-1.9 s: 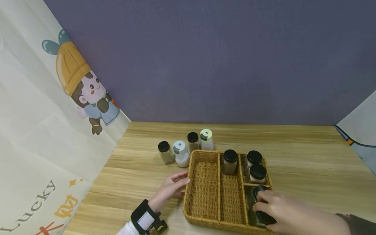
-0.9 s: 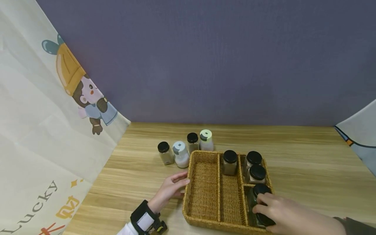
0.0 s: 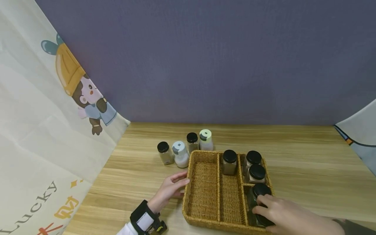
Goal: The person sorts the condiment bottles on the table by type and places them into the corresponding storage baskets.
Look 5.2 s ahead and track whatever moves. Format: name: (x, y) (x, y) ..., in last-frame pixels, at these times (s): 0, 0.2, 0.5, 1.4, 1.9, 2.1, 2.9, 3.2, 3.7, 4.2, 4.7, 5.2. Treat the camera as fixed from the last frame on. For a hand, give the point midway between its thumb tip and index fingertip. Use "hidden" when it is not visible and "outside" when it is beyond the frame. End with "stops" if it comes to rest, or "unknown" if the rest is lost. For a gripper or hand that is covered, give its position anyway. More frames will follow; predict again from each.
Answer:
right hand: (261, 226) (262, 225) (263, 224) (261, 215) (263, 196) (265, 188) (277, 173) (278, 175) (278, 179) (275, 181) stops

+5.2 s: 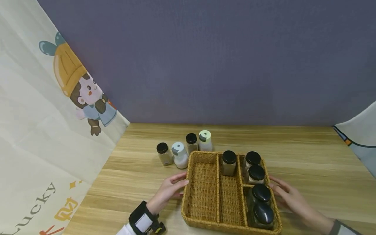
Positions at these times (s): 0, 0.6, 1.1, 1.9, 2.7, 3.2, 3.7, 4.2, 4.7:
left hand: (188, 178) (189, 179) (181, 170) (170, 155) (167, 148) unknown

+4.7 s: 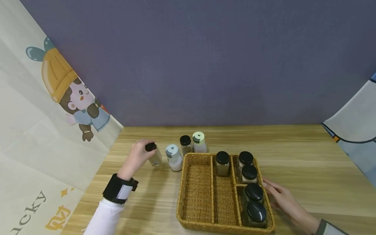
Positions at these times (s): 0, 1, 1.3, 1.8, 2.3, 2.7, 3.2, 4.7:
small spice jar with black lid: (153, 154) (158, 153) (160, 154) (170, 154) (183, 156) (195, 157) (209, 160) (223, 173)
left hand: (156, 147) (162, 146) (166, 147) (175, 147) (190, 148) (203, 150) (218, 154) (233, 170)

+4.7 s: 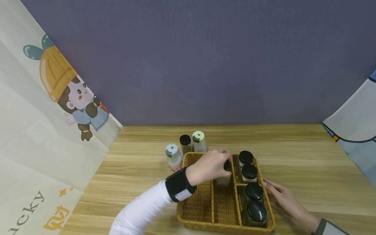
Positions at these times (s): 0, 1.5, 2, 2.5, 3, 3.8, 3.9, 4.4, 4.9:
left hand: (233, 170) (234, 178) (235, 176) (235, 177) (233, 174) (216, 163) (213, 161) (200, 156) (188, 153)

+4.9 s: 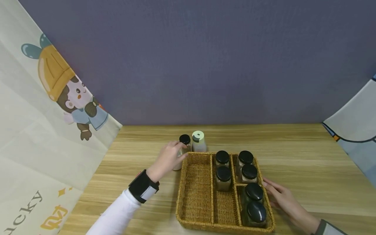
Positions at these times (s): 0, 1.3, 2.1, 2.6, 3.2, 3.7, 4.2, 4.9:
white shaker with pale blue lid: (175, 160) (174, 158) (174, 157) (174, 157) (173, 152) (173, 148) (179, 149) (188, 153)
left hand: (188, 152) (179, 150) (179, 150) (179, 149) (177, 144) (178, 140) (184, 139) (195, 144)

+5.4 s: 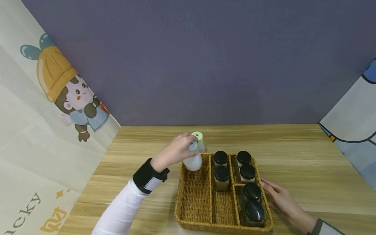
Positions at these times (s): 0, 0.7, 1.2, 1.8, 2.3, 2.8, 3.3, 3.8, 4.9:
white shaker with pale blue lid: (192, 156) (196, 159) (197, 162) (197, 164) stops
left hand: (199, 148) (203, 153) (205, 156) (206, 158) (206, 159) (206, 161) (206, 161) (206, 163) (203, 150)

